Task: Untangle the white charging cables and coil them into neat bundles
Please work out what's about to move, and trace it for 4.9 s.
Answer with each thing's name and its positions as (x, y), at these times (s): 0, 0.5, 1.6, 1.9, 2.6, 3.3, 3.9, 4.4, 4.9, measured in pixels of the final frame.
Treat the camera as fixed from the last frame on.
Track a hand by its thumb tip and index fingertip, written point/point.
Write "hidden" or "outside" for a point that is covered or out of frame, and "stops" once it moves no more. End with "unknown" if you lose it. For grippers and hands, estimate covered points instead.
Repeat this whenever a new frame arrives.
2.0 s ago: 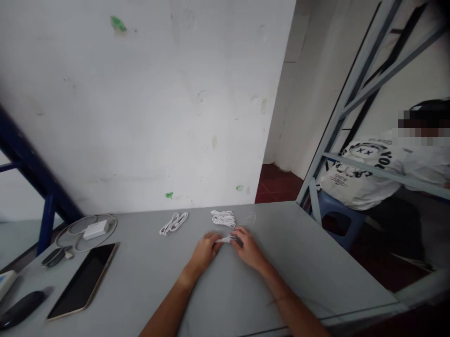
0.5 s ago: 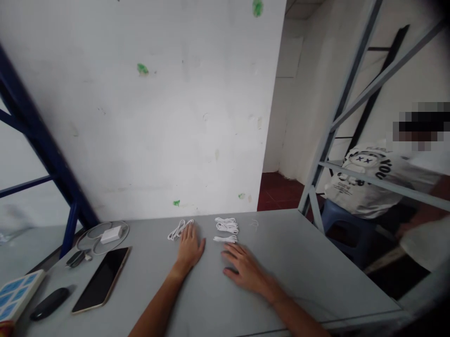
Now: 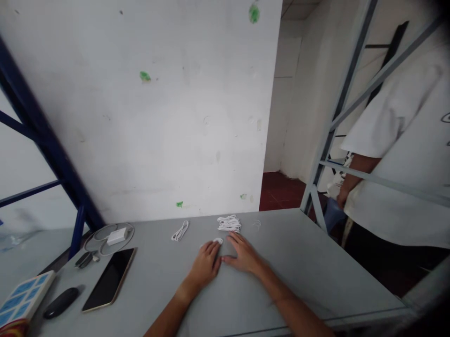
white charging cable: (214, 242) (224, 255) (228, 247) (234, 247) (235, 246) (232, 251) stops
left hand: (220, 257)/(223, 244) (216, 276)/(209, 253) (226, 244)/(224, 250) (231, 246)/(228, 247) (232, 247)/(228, 248) (226, 241)/(227, 244) (237, 255)/(232, 254) (239, 256)/(235, 258) (234, 251)/(228, 261)
right hand: (225, 259)/(226, 237) (241, 273)/(240, 245) (229, 252)/(225, 249) (232, 247)/(230, 246) (234, 245)/(236, 239) (234, 247)/(235, 239) (233, 246)/(230, 249) (233, 250)/(236, 253) (238, 242)/(238, 246)

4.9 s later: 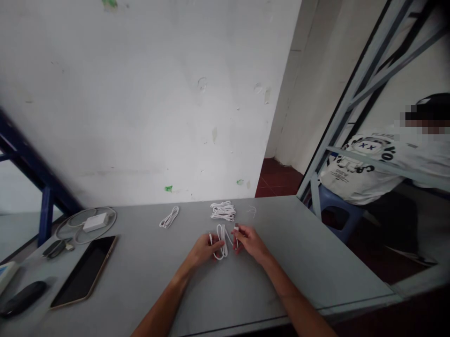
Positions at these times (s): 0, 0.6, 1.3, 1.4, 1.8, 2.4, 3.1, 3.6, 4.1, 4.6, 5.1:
white charging cable: (222, 242) (224, 231) (221, 231) (221, 234) (222, 240) (221, 228) (228, 239) (221, 224) (222, 232) (218, 230) (218, 231)
left hand: (228, 242)/(221, 251) (220, 237)/(220, 246) (216, 234)/(216, 242) (216, 234)/(213, 236) (207, 239)/(205, 241) (185, 233)/(189, 232) (225, 243)/(222, 234) (202, 230)/(200, 236) (189, 235)/(190, 230) (188, 234)/(185, 230) (183, 235)/(186, 230)
right hand: (233, 232)/(233, 236) (230, 239)/(226, 240) (232, 236)/(230, 239) (234, 233)/(233, 236) (235, 237)/(236, 239) (253, 220)/(253, 224) (233, 239)/(238, 241) (262, 216)/(264, 224) (270, 215)/(271, 223) (251, 229)/(254, 226) (247, 234)/(254, 230)

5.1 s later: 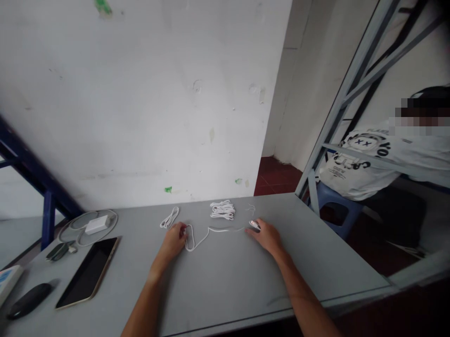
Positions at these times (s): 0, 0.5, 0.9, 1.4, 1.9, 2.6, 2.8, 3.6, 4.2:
white charging cable: (218, 230) (217, 227) (219, 231) (228, 240) (224, 238) (222, 243) (222, 244) stops
left hand: (183, 235)/(186, 230) (181, 230)/(181, 228) (208, 239)/(205, 236) (219, 239)/(222, 236) (218, 243)/(224, 235) (222, 245)/(227, 233) (224, 248)/(228, 236) (219, 243)/(224, 241) (219, 233)/(218, 243)
right hand: (247, 231)/(254, 227) (252, 228)/(256, 228) (246, 224)/(246, 226) (224, 228)/(232, 223) (223, 244)/(223, 231) (223, 247)/(219, 238) (227, 246)/(222, 233) unknown

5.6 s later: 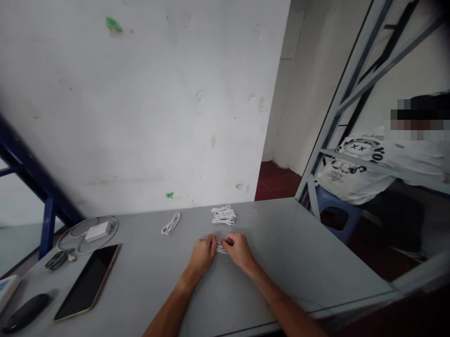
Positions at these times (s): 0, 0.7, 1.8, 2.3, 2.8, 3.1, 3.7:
white charging cable: (221, 247) (221, 249) (222, 259) (220, 254) (218, 245) stops
left hand: (216, 237)/(216, 249) (215, 235)/(213, 247) (218, 238)/(217, 250) (216, 236)/(217, 247) (225, 239)/(218, 244) (228, 244)/(225, 249) (228, 247)/(223, 251)
right hand: (223, 242)/(223, 247) (221, 250)/(219, 245) (218, 254)/(222, 265) (218, 260)/(216, 259) unknown

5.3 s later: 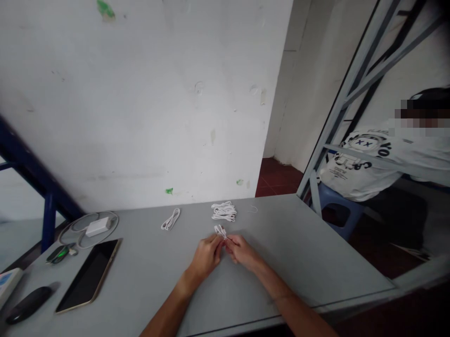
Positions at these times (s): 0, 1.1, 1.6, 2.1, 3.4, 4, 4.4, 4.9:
white charging cable: (223, 235) (220, 234) (220, 231) (221, 233) (224, 237) (223, 242) (225, 240) (223, 225)
left hand: (224, 244)/(226, 251) (222, 241)/(222, 252) (221, 232)/(222, 245) (225, 243)/(223, 248) (226, 244)/(223, 251) (226, 246)/(228, 243) (225, 244)/(231, 240) (223, 228)/(225, 224)
right hand: (223, 240)/(225, 247) (223, 238)/(223, 247) (224, 235)/(220, 231) (224, 236)/(221, 239) (226, 236)/(226, 244) (226, 244)/(222, 246) (226, 241)/(223, 243) (226, 229)/(224, 225)

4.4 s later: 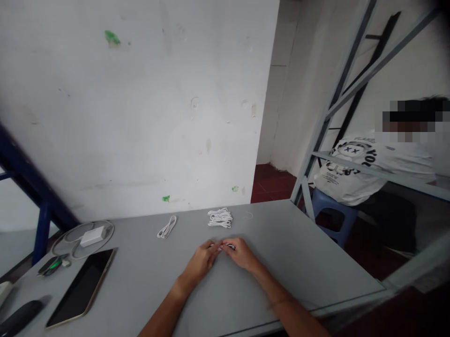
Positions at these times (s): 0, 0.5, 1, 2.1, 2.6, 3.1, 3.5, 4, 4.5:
white charging cable: (221, 246) (219, 231) stops
white charging cable: (167, 227) (167, 227) (167, 227) (174, 226) (217, 253) (215, 252) (215, 252) (214, 250) (216, 248)
left hand: (220, 250)/(226, 246) (219, 235)/(221, 230) (210, 264)/(202, 241) (176, 233)/(174, 225) (209, 260)/(216, 248) (206, 274)/(198, 249) (206, 273)/(198, 249) (209, 247)/(210, 254) (205, 236)/(209, 241)
right hand: (221, 247)/(218, 249) (222, 235)/(220, 232) (232, 262)/(234, 236) (232, 267)/(234, 241) (232, 269)/(233, 243) (232, 270)/(234, 241) (232, 270)/(234, 242) (217, 256)/(215, 251) (221, 244)/(222, 247)

